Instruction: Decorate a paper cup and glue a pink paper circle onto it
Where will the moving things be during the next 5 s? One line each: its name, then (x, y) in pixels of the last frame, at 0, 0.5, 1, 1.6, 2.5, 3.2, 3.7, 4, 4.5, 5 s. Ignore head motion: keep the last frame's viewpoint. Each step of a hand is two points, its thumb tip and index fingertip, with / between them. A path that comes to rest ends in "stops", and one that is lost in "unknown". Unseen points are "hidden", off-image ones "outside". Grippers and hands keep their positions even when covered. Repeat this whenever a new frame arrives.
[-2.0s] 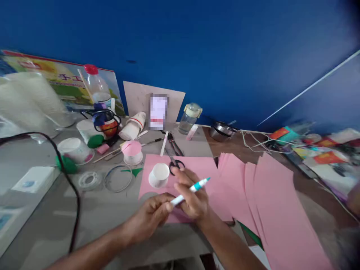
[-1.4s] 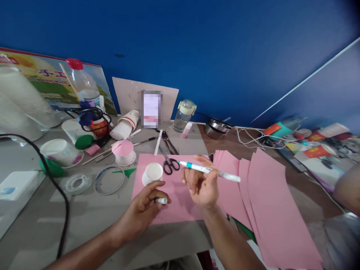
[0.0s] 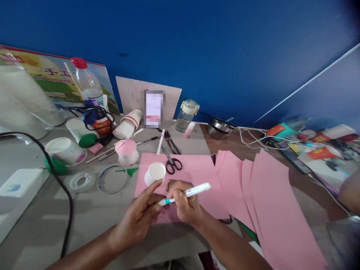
white marker with teal band: (187, 194) (185, 189) (190, 155) (175, 148) hidden hidden (177, 141) stops
white cap of teal marker: (162, 202) (162, 204) (176, 154) (165, 148) hidden hidden (165, 141) stops
white marker with pink band: (161, 141) (161, 141) (161, 141) (161, 141) (161, 141) (158, 142) (189, 141) (164, 192) (171, 199) (213, 152)
white cap of pink marker: (159, 151) (159, 151) (159, 151) (159, 151) (159, 151) (157, 150) (173, 158) (158, 203) (159, 205) (135, 189)
left hand: (158, 204)/(162, 180) (159, 204)/(164, 178) (139, 175)/(143, 178) (157, 183)/(155, 164) (154, 186)/(155, 168) (154, 185)/(155, 167) (133, 180)/(141, 173) (154, 207)/(162, 203) (163, 209)/(170, 215) (137, 195)/(146, 178)
right hand: (174, 190)/(170, 203) (174, 187)/(167, 199) (188, 153)/(190, 157) (174, 144)/(173, 146) (151, 139)/(149, 141) (163, 145)/(158, 146) (192, 136)/(189, 140) (158, 202)/(160, 201) (162, 209)/(160, 203) (214, 151)/(214, 153)

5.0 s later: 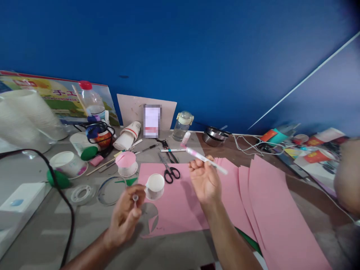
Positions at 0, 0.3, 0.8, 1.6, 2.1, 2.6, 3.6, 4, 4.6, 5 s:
white marker with pink band: (206, 160) (185, 173) (182, 178) (188, 191) (181, 200) (180, 202) (182, 201) (184, 202) (187, 193) (187, 190)
white paper cup with drawings: (155, 186) (155, 186) (154, 188) (149, 186) (146, 184) stops
left hand: (137, 204)/(145, 188) (153, 195)/(149, 176) (160, 199)/(158, 183) (142, 186)/(155, 180) (143, 186)/(153, 173) (145, 186)/(154, 175) (144, 186)/(154, 172) (144, 185)/(153, 173) (143, 185)/(150, 172) (142, 185)/(150, 171)
right hand: (208, 159)/(208, 162) (178, 169)/(179, 170) (167, 189)/(170, 180) (185, 188)/(181, 189) (172, 195)/(169, 194) (169, 195)/(165, 194) (171, 195)/(166, 198) (171, 194)/(167, 201) (175, 187)/(170, 191) (176, 184)/(172, 190)

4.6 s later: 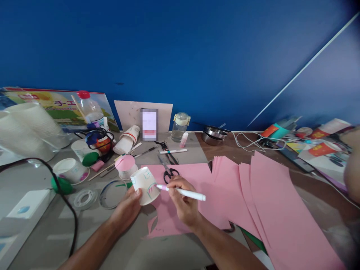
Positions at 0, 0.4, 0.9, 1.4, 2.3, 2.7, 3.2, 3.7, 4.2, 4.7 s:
right hand: (172, 188)/(167, 191) (173, 185)/(169, 191) (172, 186)/(170, 195) (174, 184)/(171, 190) (171, 192)/(167, 197) (169, 194)/(164, 198) (168, 195)/(164, 200) (168, 195)/(165, 201) (171, 190)/(167, 196) (173, 189)/(169, 197)

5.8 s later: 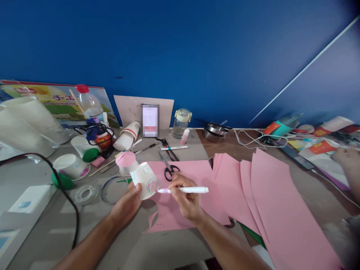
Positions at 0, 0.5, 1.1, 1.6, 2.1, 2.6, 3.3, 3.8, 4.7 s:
right hand: (174, 185)/(172, 194) (173, 183)/(172, 192) (176, 179)/(173, 186) (175, 180)/(171, 185) (175, 181)/(172, 187) (173, 181)/(170, 187) (173, 182)/(170, 189) (171, 184)/(167, 189) (174, 179)/(171, 186)

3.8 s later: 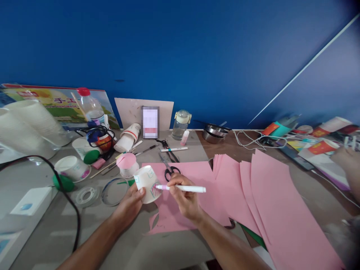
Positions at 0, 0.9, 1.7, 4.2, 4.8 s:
white marker with pink band: (181, 188) (184, 184) (184, 183) stops
left hand: (144, 187)/(152, 174) (144, 186)/(153, 175) (144, 186)/(152, 173) (146, 188)/(146, 181) (147, 189)/(148, 182)
right hand: (171, 185)/(168, 190) (175, 180)/(172, 187) (176, 179)/(174, 186) stops

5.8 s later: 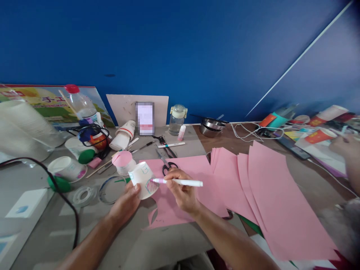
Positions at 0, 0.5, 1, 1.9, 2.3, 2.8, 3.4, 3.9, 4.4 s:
left hand: (139, 183)/(147, 170) (139, 182)/(144, 177) (140, 183)/(148, 172) (141, 185)/(144, 179) (140, 184)/(146, 178) (142, 184)/(145, 180) (143, 185)/(146, 178) (140, 184)/(146, 177) (140, 184)/(149, 173)
right hand: (168, 179)/(165, 182) (170, 176)/(169, 185) (167, 181)/(165, 185) (173, 177)/(171, 184) (164, 186)/(162, 190) (170, 181)/(169, 189) (170, 179)/(168, 183) (168, 181)/(167, 190) (169, 180)/(167, 186)

